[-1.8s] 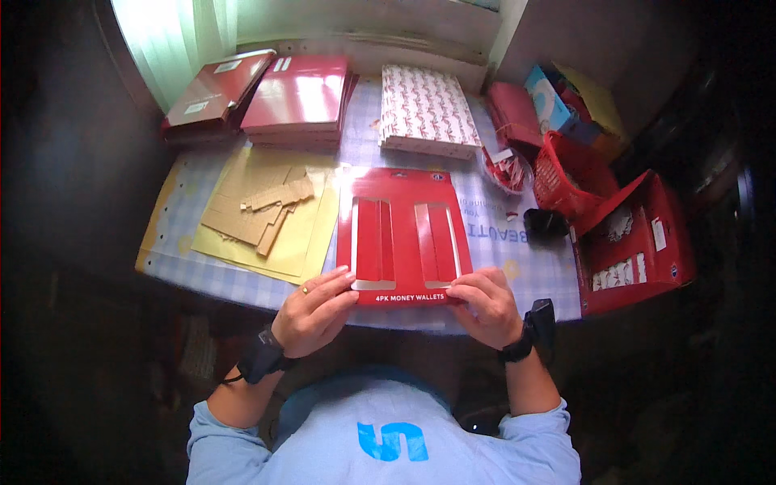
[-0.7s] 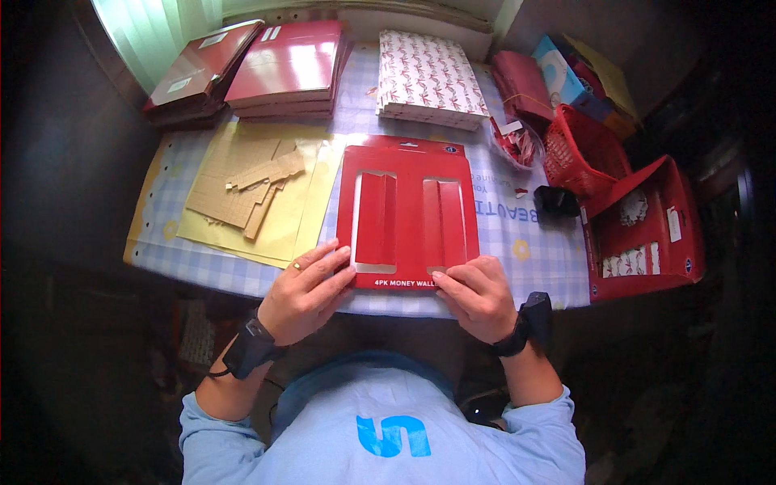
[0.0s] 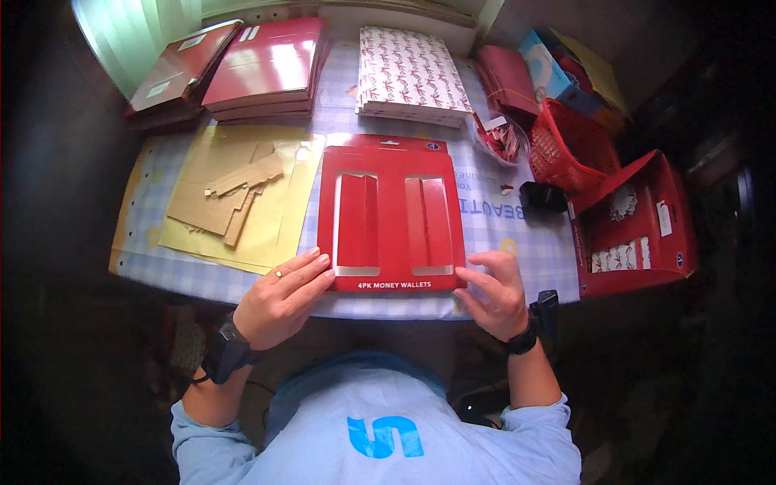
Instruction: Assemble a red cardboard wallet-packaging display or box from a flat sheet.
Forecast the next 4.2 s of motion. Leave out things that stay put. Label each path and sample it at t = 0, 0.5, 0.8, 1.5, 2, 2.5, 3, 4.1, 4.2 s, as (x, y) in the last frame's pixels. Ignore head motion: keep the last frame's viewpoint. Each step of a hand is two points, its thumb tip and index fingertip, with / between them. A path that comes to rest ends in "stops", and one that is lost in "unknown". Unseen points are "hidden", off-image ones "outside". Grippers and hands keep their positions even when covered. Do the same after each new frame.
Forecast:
red money wallet box with two windows: (392, 217) (390, 215) (391, 214) (476, 341) (398, 332) (399, 321) (393, 323) (291, 360) (289, 362)
yellow sticker backing sheet: (244, 198) (244, 198) (244, 198) (244, 198) (244, 198) (244, 198) (244, 198) (218, 205) (218, 205)
left hand: (318, 294)/(332, 274) (313, 290)/(330, 272) (316, 300)/(337, 269) (304, 340)/(307, 295) (331, 265)/(343, 246) (350, 258)/(368, 242) (355, 268)/(371, 250) (238, 329)/(241, 310) (236, 330)/(239, 312)
right hand: (458, 292)/(459, 271) (462, 288)/(460, 271) (451, 299)/(455, 267) (586, 287)/(627, 254) (456, 248)/(445, 238) (440, 249)/(430, 238) (435, 255)/(426, 246) (303, 235)/(292, 222) (302, 237)/(291, 224)

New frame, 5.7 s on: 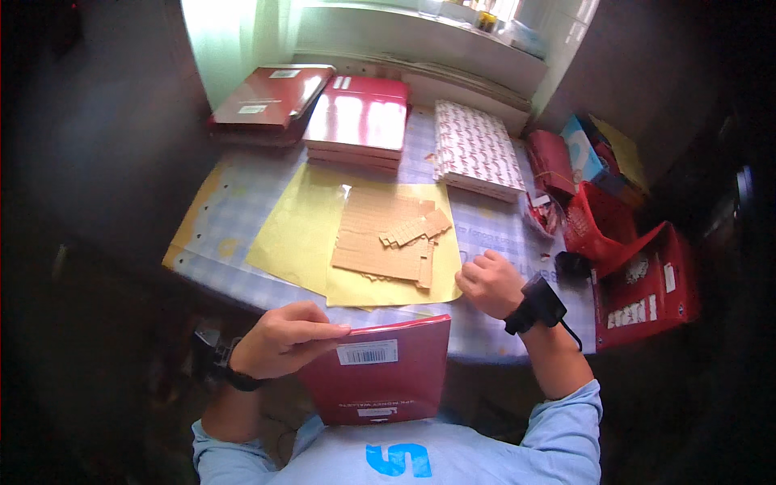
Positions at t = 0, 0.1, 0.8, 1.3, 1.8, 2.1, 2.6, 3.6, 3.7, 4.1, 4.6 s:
red money wallet box with two windows: (376, 373) (381, 372) (382, 369) (402, 366) (420, 365) stops
pile of brown adhesive pad sheets: (388, 236) (397, 241) (345, 226) (359, 229) stops
left hand: (333, 347)/(349, 331) (339, 345)/(355, 330) (346, 343)/(365, 328) (371, 341)/(392, 326) (395, 335)/(419, 326) stops
right hand: (464, 287)/(462, 280) (479, 289)/(473, 280) (392, 274)/(384, 248) (455, 298)/(453, 265) (479, 294)/(477, 286) (464, 307)/(460, 297) (462, 310)/(463, 299) (463, 311)/(464, 298) (464, 311)/(466, 298) (463, 303)/(463, 291) (457, 300)/(459, 293)

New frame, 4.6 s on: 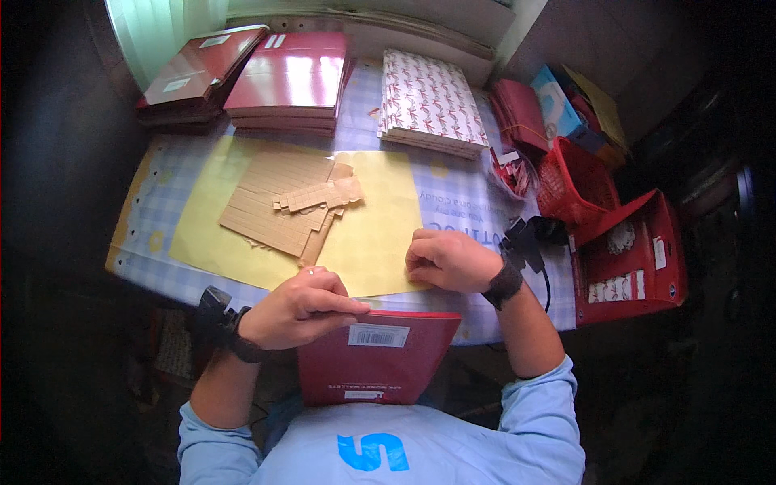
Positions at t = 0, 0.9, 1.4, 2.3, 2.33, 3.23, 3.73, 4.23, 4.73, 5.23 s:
right hand: (414, 276)/(416, 268) (436, 280)/(440, 274) (446, 310)/(451, 301) (425, 325)/(430, 324) (424, 325)/(429, 324) (403, 320)/(412, 318) (400, 312)/(408, 308) (403, 322)/(400, 307) (387, 327)/(393, 319) (434, 334)/(429, 313)

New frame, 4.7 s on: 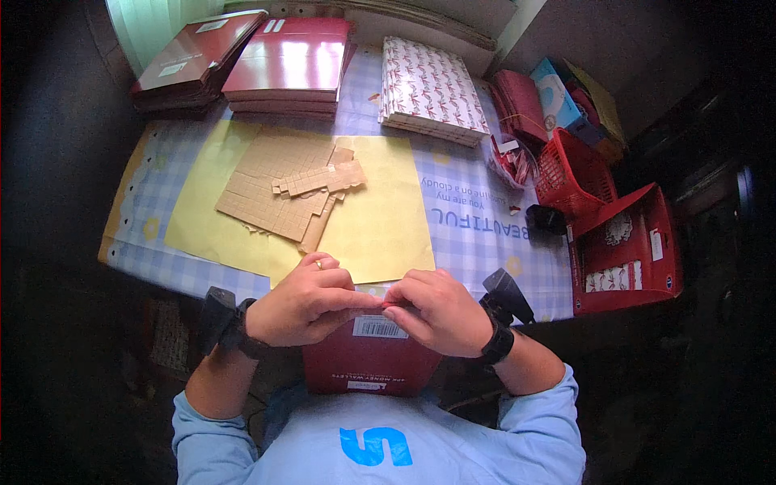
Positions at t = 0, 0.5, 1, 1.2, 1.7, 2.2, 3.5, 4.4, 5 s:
red money wallet box with two windows: (371, 352) (382, 339) (409, 334) (414, 337) (437, 372) (447, 402) (406, 284) (403, 264) (399, 263)
left hand: (347, 315)/(380, 305) (339, 311)/(366, 297) (358, 340)/(407, 325) (365, 347)/(402, 330) (368, 379)/(358, 362) (296, 337)/(255, 261) (345, 320)/(312, 263) (312, 278)/(307, 227) (375, 288)/(372, 228)
right hand: (389, 314)/(395, 306) (437, 321)/(431, 299) (449, 335)/(449, 319) (457, 337)/(458, 327) (491, 383)/(495, 364) (535, 427)/(547, 415) (422, 346)/(415, 339) (482, 284)/(485, 264) (452, 230)/(460, 226)

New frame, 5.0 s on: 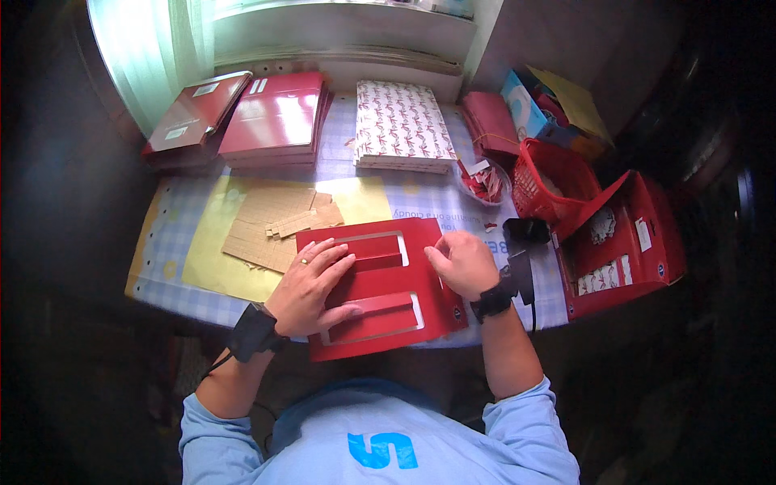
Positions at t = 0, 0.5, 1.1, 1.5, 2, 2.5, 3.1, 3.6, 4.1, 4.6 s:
red money wallet box with two windows: (380, 287) (374, 283) (366, 283) (373, 285) (379, 294) (377, 295) (377, 296) (379, 297) (385, 301) (386, 302)
left hand: (357, 311)/(350, 258) (357, 314)/(353, 252) (359, 313)/(356, 248) (361, 309)/(361, 260) (362, 312)/(369, 269) (344, 312)/(355, 275) (347, 293)/(361, 259) (353, 300)/(369, 263) (356, 307)/(372, 276) (357, 306)/(372, 277)
right hand: (428, 252)/(438, 248) (423, 259)/(428, 233) (414, 265)/(411, 225) (418, 267)/(418, 228) (385, 306)/(376, 260) (388, 306)/(381, 276) (385, 305)/(378, 267) (393, 291)/(382, 269) (387, 285)/(393, 277) (387, 281)/(389, 272)

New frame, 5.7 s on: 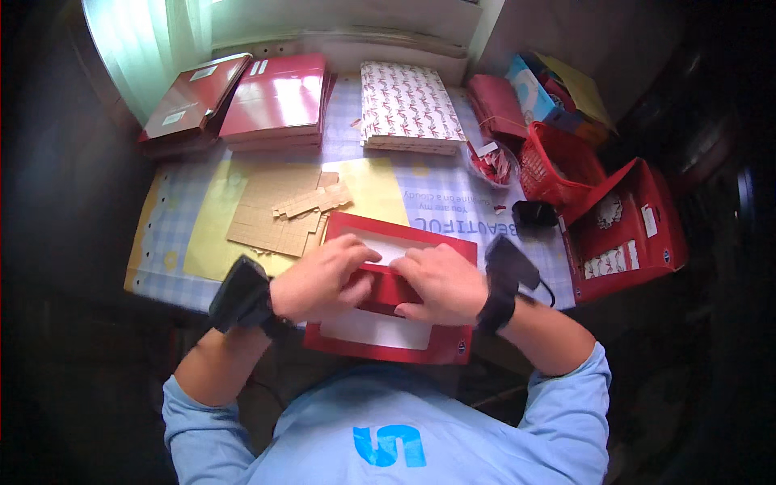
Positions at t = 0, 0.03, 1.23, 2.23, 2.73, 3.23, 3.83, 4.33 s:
red money wallet box with two windows: (393, 289) (393, 289) (394, 303) (393, 307) (394, 308) (395, 308) (396, 309) (395, 285)
left hand: (365, 286)/(372, 259) (365, 278)/(371, 255) (374, 272)/(369, 268) (369, 305)/(378, 279) (361, 325)/(371, 286) (359, 327)/(372, 281) (353, 321)/(369, 276) (364, 290)/(376, 260)
right hand: (401, 307)/(397, 275) (402, 308)/(397, 276) (398, 320)/(395, 288) (386, 328)/(392, 296) (385, 323)/(388, 288) (384, 328)/(385, 272) (402, 323)/(388, 282) (423, 299)/(411, 272)

